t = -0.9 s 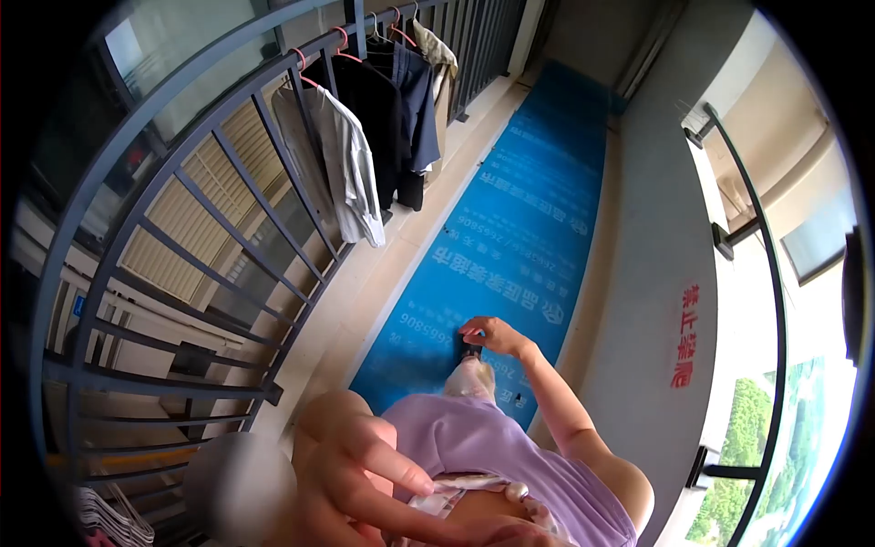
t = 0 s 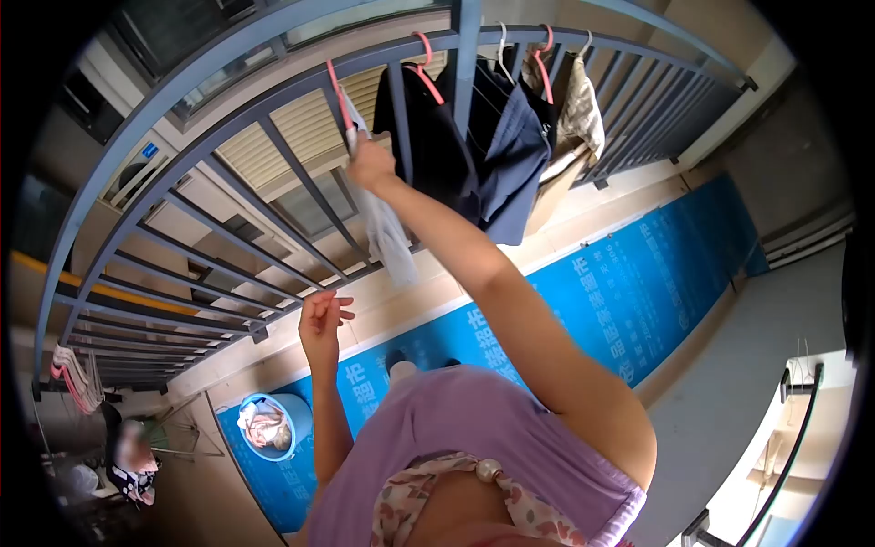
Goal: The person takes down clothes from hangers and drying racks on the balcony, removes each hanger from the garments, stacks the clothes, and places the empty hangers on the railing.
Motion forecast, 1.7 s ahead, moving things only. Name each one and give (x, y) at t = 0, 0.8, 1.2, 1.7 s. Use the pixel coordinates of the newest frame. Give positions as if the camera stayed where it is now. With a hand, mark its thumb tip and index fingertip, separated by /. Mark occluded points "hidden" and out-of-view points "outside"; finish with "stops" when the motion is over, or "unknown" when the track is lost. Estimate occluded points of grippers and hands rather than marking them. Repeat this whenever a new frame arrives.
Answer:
white shirt: (381, 216) (421, 259) (442, 298) (387, 308)
pink plastic hanger: (343, 107) (423, 233) (421, 279) (410, 251)
left hand: (336, 302)/(336, 295) (369, 243)/(353, 226) (416, 291)/(401, 271) (360, 271)/(351, 261)
right hand: (344, 164)/(363, 139) (520, 264)/(524, 238) (493, 291)/(497, 269) (518, 244)/(509, 231)

